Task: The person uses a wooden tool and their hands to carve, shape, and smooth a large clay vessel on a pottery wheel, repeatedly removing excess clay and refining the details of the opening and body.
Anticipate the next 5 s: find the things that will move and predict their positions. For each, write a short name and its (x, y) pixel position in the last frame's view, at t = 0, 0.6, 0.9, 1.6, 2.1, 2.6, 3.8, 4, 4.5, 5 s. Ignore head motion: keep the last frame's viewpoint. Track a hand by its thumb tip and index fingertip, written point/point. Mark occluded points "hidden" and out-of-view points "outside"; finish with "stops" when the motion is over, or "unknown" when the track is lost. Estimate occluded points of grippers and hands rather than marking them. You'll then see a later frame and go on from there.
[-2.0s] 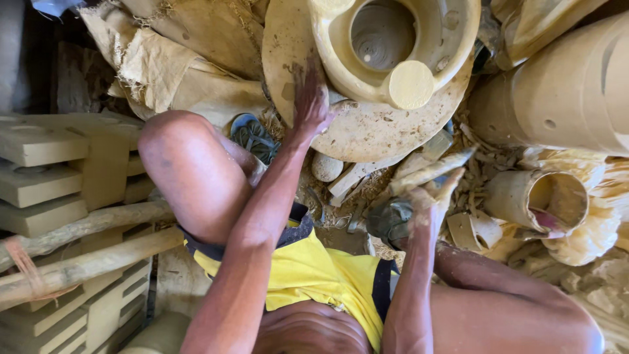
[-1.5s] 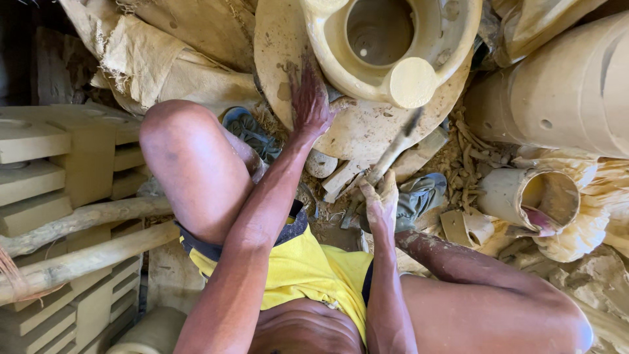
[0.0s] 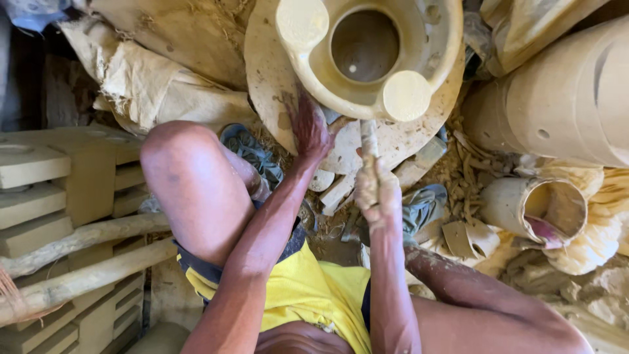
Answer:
clay stove vessel with three knobs: (369, 49) (369, 49) (369, 49) (377, 47) (385, 45) (376, 48) (370, 44) stops
short pointed tube carving tool: (369, 149) (376, 151) (406, 182) (424, 181) (393, 174) (366, 169) (360, 164) (357, 155) (361, 162) (364, 157)
left hand: (348, 121)/(302, 90) (349, 120)/(306, 86) (346, 116)/(302, 85) (364, 125)/(314, 100) (330, 119)/(295, 76) (340, 115)/(292, 82) (343, 118)/(296, 86) stops
right hand: (374, 160)/(361, 159) (376, 168)/(382, 155) (409, 200)/(401, 193) (399, 197)/(404, 178) (376, 200)/(381, 193) (364, 195)/(373, 184) (362, 175)/(366, 163) (367, 156)/(353, 156) (375, 165)/(353, 161) (358, 173)/(375, 156)

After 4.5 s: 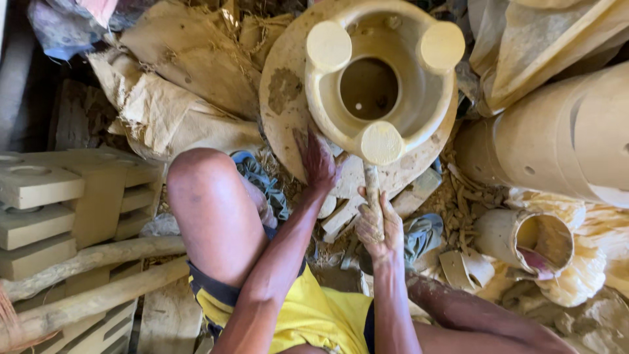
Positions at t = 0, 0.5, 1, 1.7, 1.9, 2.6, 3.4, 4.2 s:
clay stove vessel with three knobs: (378, 84) (378, 84) (378, 84) (375, 110) (368, 114) (370, 110) (367, 122) (367, 122)
round pottery wheel: (358, 102) (358, 102) (358, 102) (352, 121) (344, 128) stops
short pointed tube carving tool: (372, 192) (374, 188) (414, 221) (412, 214) (405, 217) (359, 202) (361, 185) (362, 196)
left hand: (353, 153)/(309, 126) (353, 153)/(308, 124) (359, 155)/(311, 125) (369, 179)/(330, 148) (359, 186)/(321, 155) (330, 150)/(323, 124) (339, 156)/(330, 134) (339, 160)/(325, 136)
right hand: (386, 195)/(365, 191) (369, 203)/(384, 187) (419, 236)/(408, 226) (397, 218)/(393, 213) (390, 221)/(391, 214) (355, 226)/(369, 211) (357, 201)/(369, 187) (371, 194)/(355, 188)

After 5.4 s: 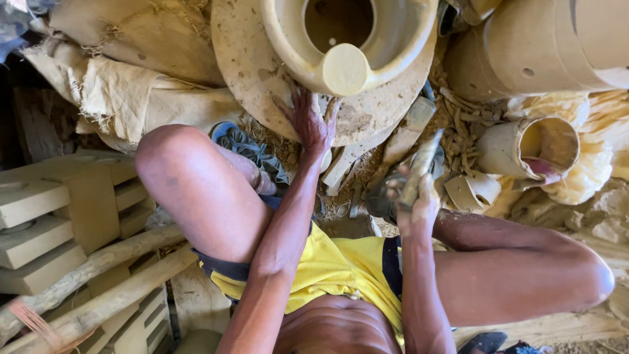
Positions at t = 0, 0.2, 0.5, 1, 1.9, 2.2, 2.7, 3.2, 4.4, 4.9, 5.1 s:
clay stove vessel with three knobs: (349, 34) (349, 34) (349, 34) (349, 34) (361, 32) (366, 24) (362, 17) (381, 18) (398, 10) (370, 9) (368, 12)
round pottery wheel: (322, 55) (322, 55) (322, 55) (322, 55) (338, 50) (341, 44) (344, 41) (358, 41) (369, 38) (352, 38) (350, 40)
short pointed tube carving tool: (420, 169) (390, 139) (393, 155) (363, 157) (371, 159) stops
long flat wooden paddle: (356, 150) (356, 150) (356, 150) (356, 150) (430, 141) (595, 132) (419, 124) (444, 133) (443, 121) (424, 123) (426, 126)
left hand: (338, 99)/(310, 78) (341, 100)/(312, 79) (339, 102)/(309, 81) (261, 88)/(231, 78) (263, 99)/(244, 103) (269, 108)/(252, 113) (265, 107)/(252, 103) (250, 87)/(229, 90) (258, 104)/(239, 101) (256, 109)/(237, 109) (247, 105)/(227, 106)
right hand: (425, 174)/(413, 164) (390, 145)/(388, 140) (390, 158)/(386, 152) (353, 165)/(376, 157) (378, 163)/(380, 150) (407, 150)/(453, 137) (340, 142)/(343, 136) (357, 143)/(351, 141) (356, 137)/(356, 128) (349, 137)/(348, 133) (353, 137)/(351, 135)

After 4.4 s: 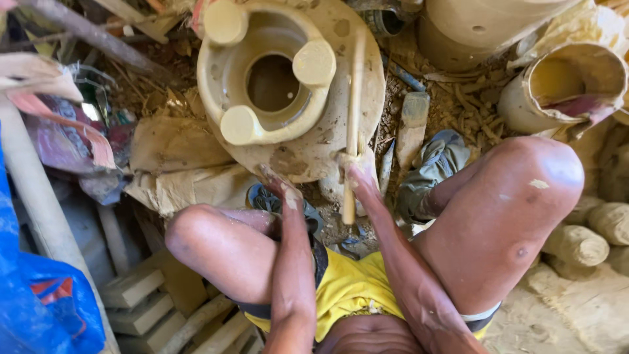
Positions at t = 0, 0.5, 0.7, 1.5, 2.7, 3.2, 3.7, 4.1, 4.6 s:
clay stove vessel with three knobs: (267, 75) (257, 83) (260, 83) hidden hidden hidden (259, 77) (264, 81) (272, 82)
long flat wooden paddle: (354, 120) (335, 129) (334, 131) (338, 131) (338, 135) (344, 134) (350, 129) (340, 133) (350, 129)
right hand: (332, 159)/(335, 151) (321, 163)/(328, 158) (322, 161)/(328, 159) (320, 163)/(331, 154) (327, 165)/(327, 167) (330, 166)/(329, 169) (331, 165)/(332, 165) (331, 166)/(331, 167) (324, 162)/(331, 162)

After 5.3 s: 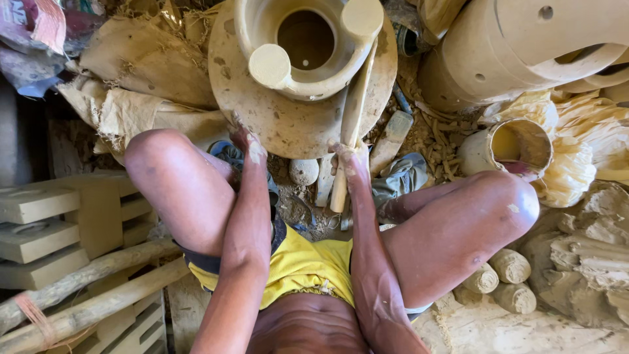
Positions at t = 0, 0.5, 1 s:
long flat wooden paddle: (354, 116) (356, 117) (365, 109)
left hand: (239, 115)/(229, 120) (243, 121)/(231, 125) (257, 132)/(244, 136)
right hand: (332, 142)/(334, 145) (332, 144)/(339, 143) (326, 134)/(340, 133)

